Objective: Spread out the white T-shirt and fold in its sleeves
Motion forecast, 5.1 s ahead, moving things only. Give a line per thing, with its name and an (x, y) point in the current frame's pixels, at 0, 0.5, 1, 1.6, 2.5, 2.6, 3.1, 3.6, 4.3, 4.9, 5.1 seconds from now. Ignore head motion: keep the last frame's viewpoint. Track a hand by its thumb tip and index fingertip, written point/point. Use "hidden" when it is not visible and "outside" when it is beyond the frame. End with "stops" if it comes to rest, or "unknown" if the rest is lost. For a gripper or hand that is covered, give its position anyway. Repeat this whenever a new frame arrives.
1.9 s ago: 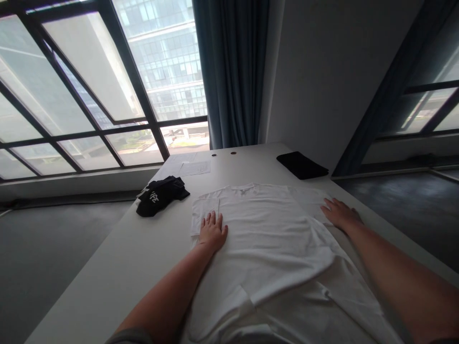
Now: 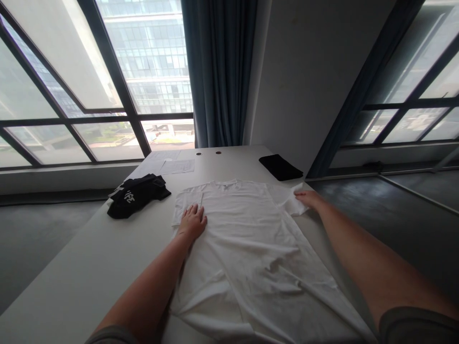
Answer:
white T-shirt: (247, 250) (247, 251) (248, 251) (247, 251) (245, 249) (243, 248) (247, 247) (247, 243) (243, 242) stops
left hand: (205, 217)/(203, 208) (205, 218)/(203, 208) (205, 218)/(203, 208) (205, 218)/(204, 209) (205, 217)/(205, 208) (210, 217)/(212, 208) (263, 199)/(260, 194) (250, 190)/(250, 191) (262, 213)/(259, 202) stops

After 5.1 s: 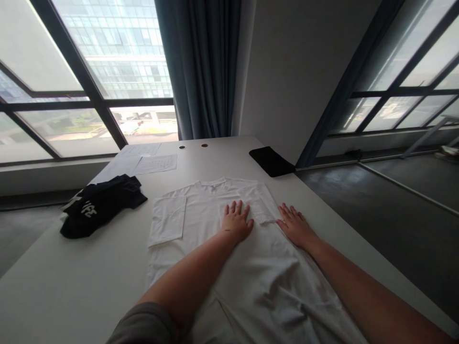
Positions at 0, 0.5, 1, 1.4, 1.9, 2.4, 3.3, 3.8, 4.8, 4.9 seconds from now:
white T-shirt: (233, 250) (232, 253) (231, 254) (228, 254) (227, 251) (227, 251) (228, 249) (231, 254) (231, 265) (230, 267)
left hand: (253, 221)/(249, 206) (243, 246)/(242, 227) (198, 282)/(206, 260) (197, 277)/(205, 256) (196, 279)/(205, 257) (197, 278)/(205, 257) (197, 273)/(205, 251) (175, 221)/(171, 211) (156, 267)/(149, 246) (173, 269)/(170, 246)
right hand: (278, 220)/(278, 207) (280, 224)/(275, 211) (281, 219)/(273, 212) (244, 198)/(247, 196) (242, 193)/(243, 192) (247, 190)/(250, 185) (251, 194)/(251, 187) (265, 221)/(260, 210) (264, 227)/(259, 219) (254, 238)/(249, 228)

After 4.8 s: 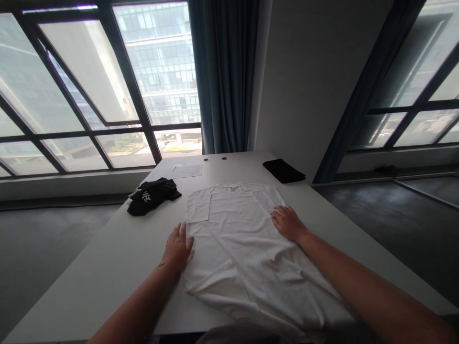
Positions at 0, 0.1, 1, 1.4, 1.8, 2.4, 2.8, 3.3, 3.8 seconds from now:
white T-shirt: (246, 246) (245, 246) (245, 235) (243, 220) (241, 211) (241, 212) (240, 216) stops
left hand: (190, 238)/(185, 224) (203, 240)/(200, 224) (231, 220)/(227, 210) (228, 208)/(225, 200) (225, 202)/(223, 195) (200, 254)/(202, 247) (163, 288)/(175, 290) (212, 241)/(211, 244) (220, 231)/(215, 221)
right hand: (274, 220)/(270, 214) (265, 226)/(261, 220) (242, 219)/(243, 208) (239, 207)/(240, 199) (236, 201)/(237, 194) (253, 272)/(244, 250) (255, 278)/(245, 256) (244, 246)/(239, 230) (235, 235)/(239, 222)

